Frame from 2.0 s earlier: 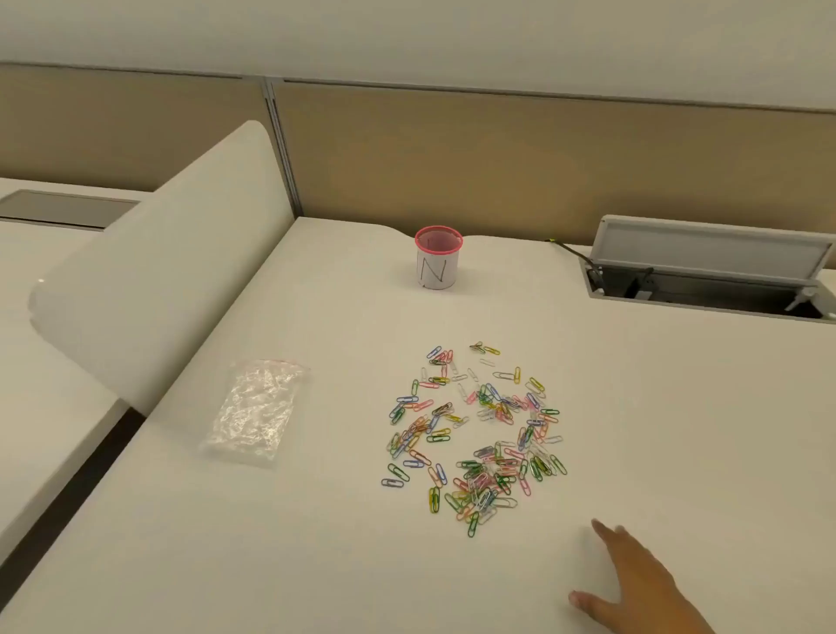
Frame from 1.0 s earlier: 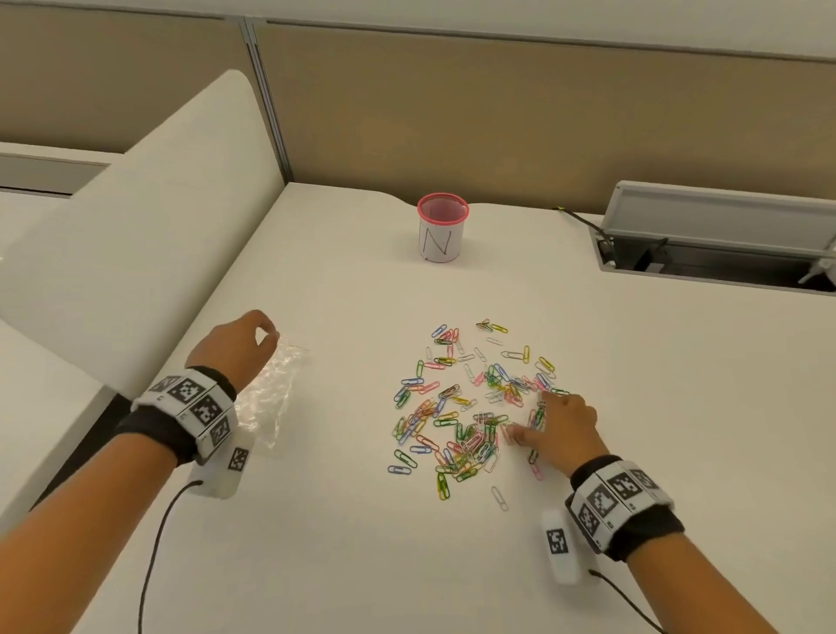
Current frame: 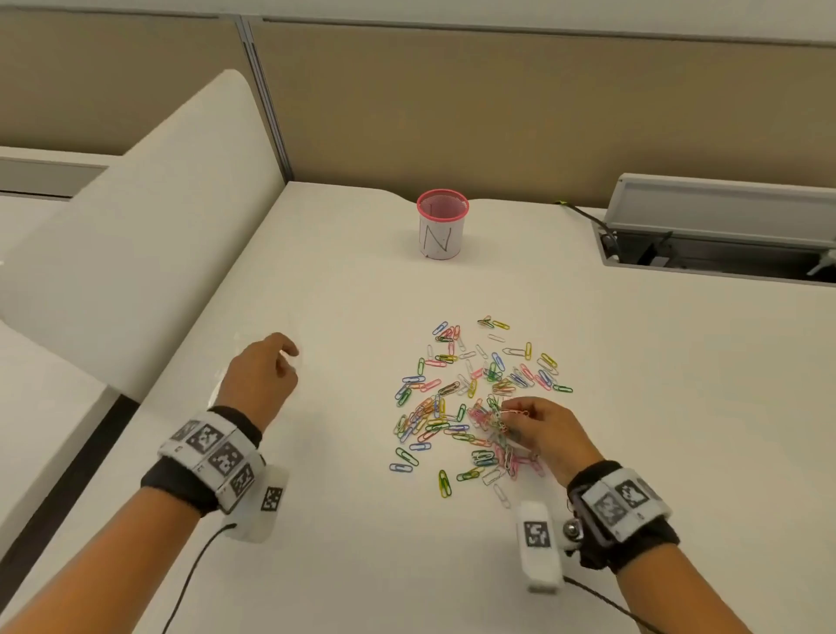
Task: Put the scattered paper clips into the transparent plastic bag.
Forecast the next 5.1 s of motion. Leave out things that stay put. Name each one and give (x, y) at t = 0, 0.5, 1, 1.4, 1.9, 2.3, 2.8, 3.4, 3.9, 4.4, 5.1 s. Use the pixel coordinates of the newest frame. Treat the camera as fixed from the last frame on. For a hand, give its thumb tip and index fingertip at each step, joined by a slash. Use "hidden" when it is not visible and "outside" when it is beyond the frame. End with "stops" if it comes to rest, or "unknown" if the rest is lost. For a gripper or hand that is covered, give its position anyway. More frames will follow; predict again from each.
transparent zip plastic bag: (268, 350) (403, 388) (414, 379) (414, 392) (355, 359) (376, 376) (396, 377) (378, 384) (396, 380) (331, 352) (363, 383)
bunch of colored paper clips: (470, 408) (480, 413) (459, 404) (450, 401) (466, 410) (456, 411) (472, 415) (475, 400) (439, 406) (456, 416) (439, 424)
left hand: (284, 364)/(296, 356) (386, 398)/(398, 400) (421, 400)/(426, 379) (398, 398)/(404, 386) (335, 379)/(341, 358) (357, 394)/(367, 371) (386, 391)/(392, 382) (402, 410)/(412, 382) (400, 404)/(408, 371) (319, 367)/(321, 341) (349, 396)/(352, 375)
right hand: (505, 416)/(502, 408) (506, 402)/(496, 387) (461, 382)/(441, 381) (443, 370)/(431, 372) (503, 384)/(535, 358) (473, 427)/(463, 403) (499, 406)/(500, 396) (502, 368)/(480, 369) (444, 337)/(422, 367) (492, 343)/(504, 324) (428, 431)/(412, 377)

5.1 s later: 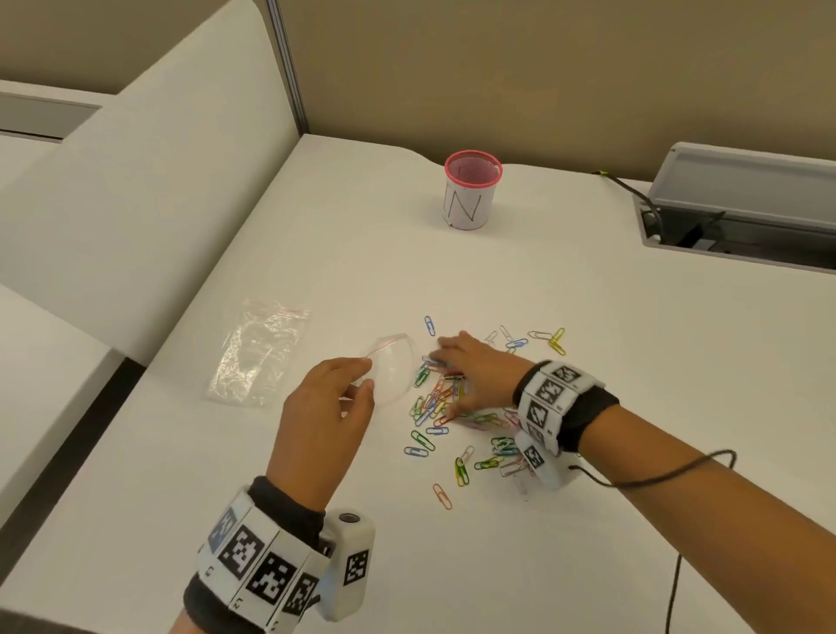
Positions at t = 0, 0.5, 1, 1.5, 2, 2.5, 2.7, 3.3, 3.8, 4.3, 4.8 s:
transparent zip plastic bag: (384, 366) (399, 385) (386, 393) (394, 392) (357, 366) (402, 387) (406, 395) (392, 394) (386, 391) (361, 358) (355, 358)
bunch of colored paper clips: (457, 408) (487, 424) (496, 420) (459, 421) (491, 422) (484, 421) (488, 424) (477, 414) (486, 436) (475, 422) (451, 426)
left hand: (368, 379)/(372, 356) (400, 402)/(403, 374) (418, 437)/(430, 385) (429, 441)/(439, 382) (328, 400)/(339, 346) (376, 411)/(386, 367) (391, 415)/(401, 371) (430, 425)/(433, 377) (416, 421)/(415, 367) (352, 395)/(347, 344) (338, 393)/(339, 342)
right hand: (446, 414)/(431, 356) (498, 397)/(485, 396) (524, 396)/(509, 385) (448, 391)/(450, 391) (540, 448)/(577, 412) (522, 426)/(516, 413) (537, 418)/(533, 413) (488, 394)/(471, 382) (467, 363)/(446, 370) (519, 368)/(507, 335) (418, 374)/(405, 341)

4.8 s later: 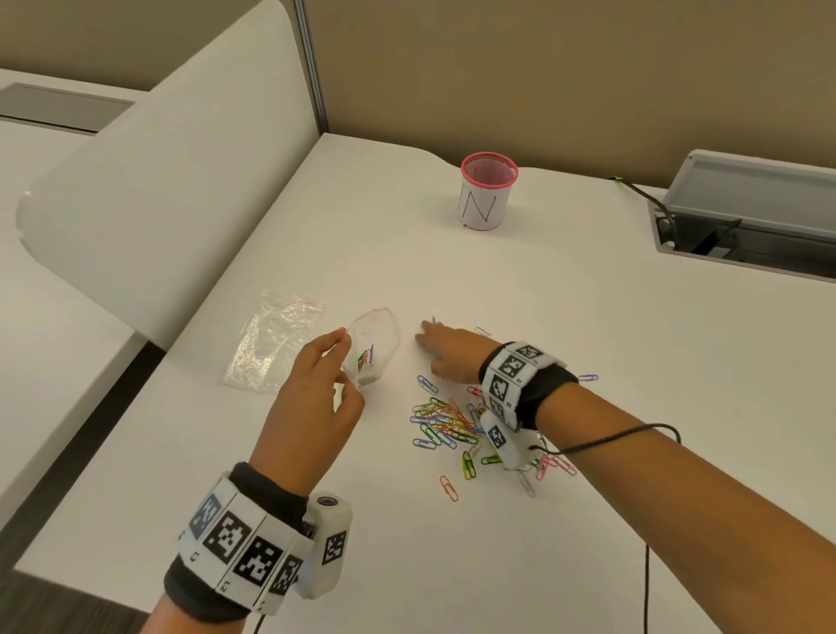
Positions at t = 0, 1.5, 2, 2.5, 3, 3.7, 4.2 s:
transparent zip plastic bag: (370, 348) (415, 368) (413, 376) (404, 373) (416, 369) (409, 376) (403, 378)
bunch of colored paper clips: (460, 421) (499, 419) (512, 413) (478, 406) (510, 420) (489, 419) (520, 419)
left hand: (352, 380)/(354, 332) (390, 394)/(403, 353) (406, 403)/(420, 360) (416, 404)/(428, 360) (397, 397)/(406, 350) (398, 404)/(410, 359) (411, 408)/(422, 362)
right hand: (429, 369)/(417, 336) (510, 407)/(494, 396) (542, 398)/(530, 382) (481, 385)/(460, 365) (524, 367)/(518, 351) (499, 423)/(484, 402) (557, 389)/(554, 376)

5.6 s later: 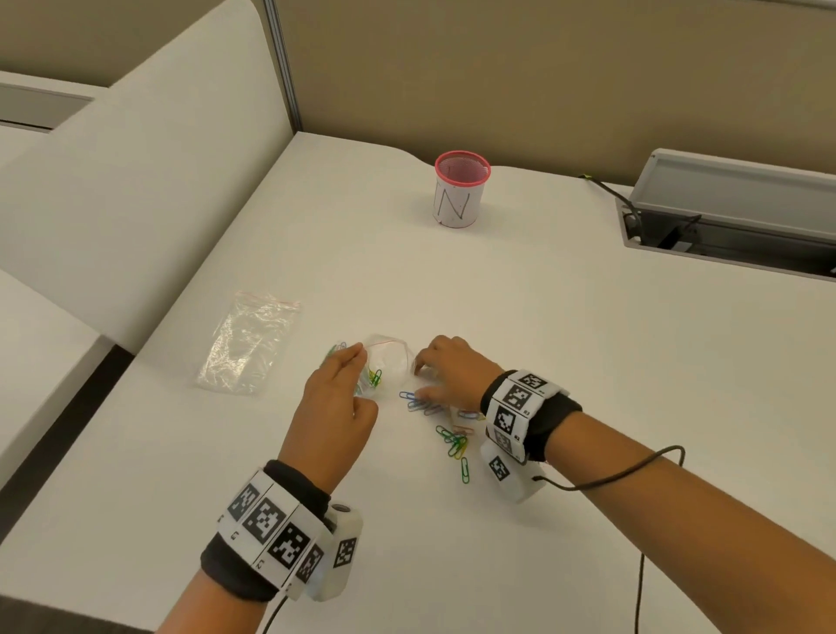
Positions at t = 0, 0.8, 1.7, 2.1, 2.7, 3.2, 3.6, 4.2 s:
bunch of colored paper clips: (451, 418) (490, 413) (489, 401) (504, 408) (413, 370) (501, 406) (488, 399) (491, 399)
left hand: (359, 393)/(363, 345) (363, 391)/(369, 347) (375, 381)/(379, 339) (379, 384)/(385, 340) (383, 391)/(387, 345) (381, 390)/(387, 344) (380, 387)/(384, 341) (390, 390)/(396, 344)
right hand: (418, 396)/(416, 375) (495, 441)/(488, 424) (488, 412)/(485, 370) (521, 378)/(519, 372) (418, 343)/(407, 351) (519, 447)/(541, 387) (480, 418)/(496, 378) (521, 389)/(524, 378)

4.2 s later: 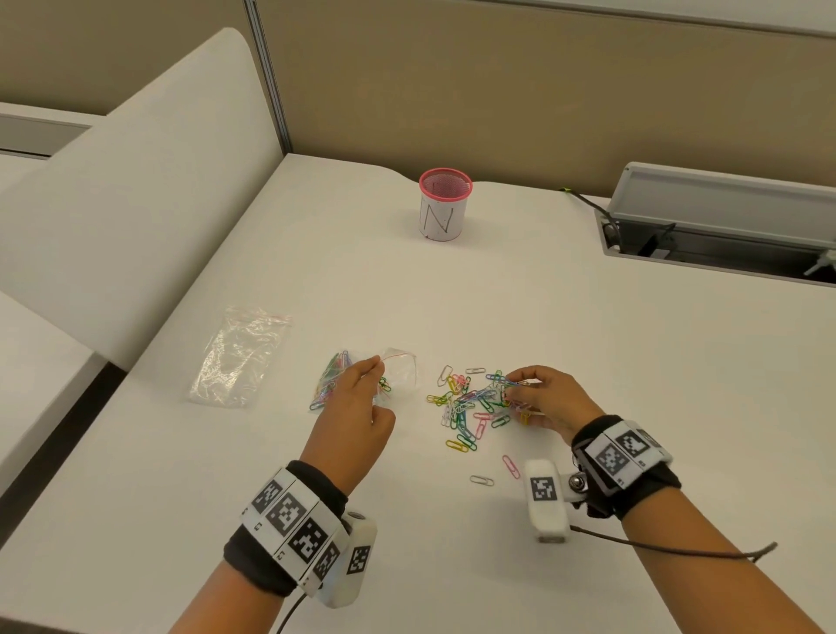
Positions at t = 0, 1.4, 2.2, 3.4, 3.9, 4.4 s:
bunch of colored paper clips: (477, 404) (457, 403) (484, 416) (491, 420) (482, 409) (481, 412)
right hand: (507, 394)/(509, 383) (437, 422)/(451, 363) (490, 386)/(483, 381) (484, 444)/(516, 396) (485, 416)/(484, 406) (489, 394)/(478, 387)

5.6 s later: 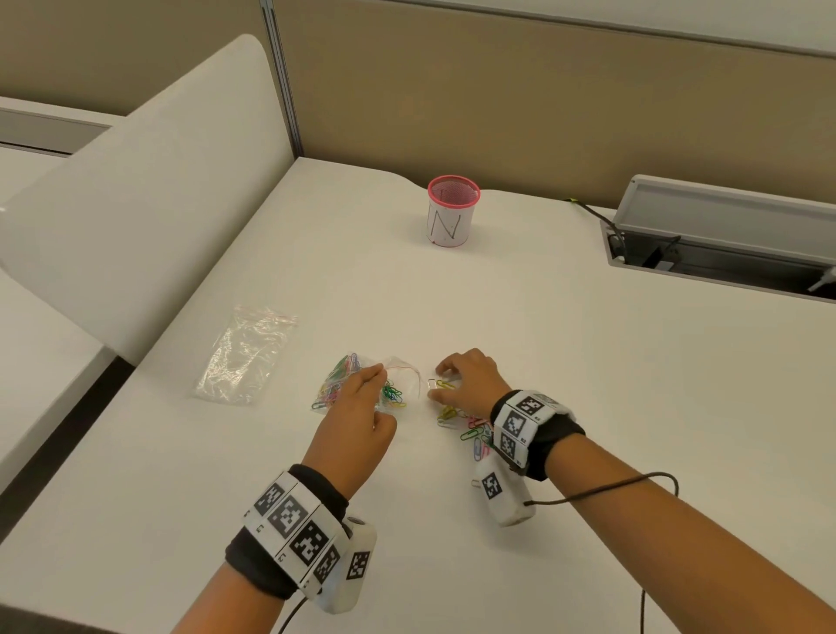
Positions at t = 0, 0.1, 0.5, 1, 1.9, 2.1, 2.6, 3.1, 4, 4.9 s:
bunch of colored paper clips: (457, 408) (452, 410) (484, 444) (485, 442) (440, 394) (405, 374) (509, 440) (509, 435) (455, 423) (443, 385)
left hand: (380, 406)/(386, 362) (380, 406)/(386, 362) (378, 408)/(385, 365) (381, 408)/(387, 367) (388, 414)/(393, 368) (390, 411)/(394, 361) (379, 408)/(386, 358) (388, 408)/(395, 359) (392, 410)/(401, 363) (398, 412)/(403, 362)
right hand: (426, 398)/(436, 379) (421, 406)/(428, 387) (465, 427)/(465, 416) (489, 445)/(472, 442) (452, 394)/(432, 381) (413, 381)/(394, 364) (477, 399)/(466, 377) (507, 473)/(529, 395) (441, 444)/(456, 392) (432, 392)/(428, 382)

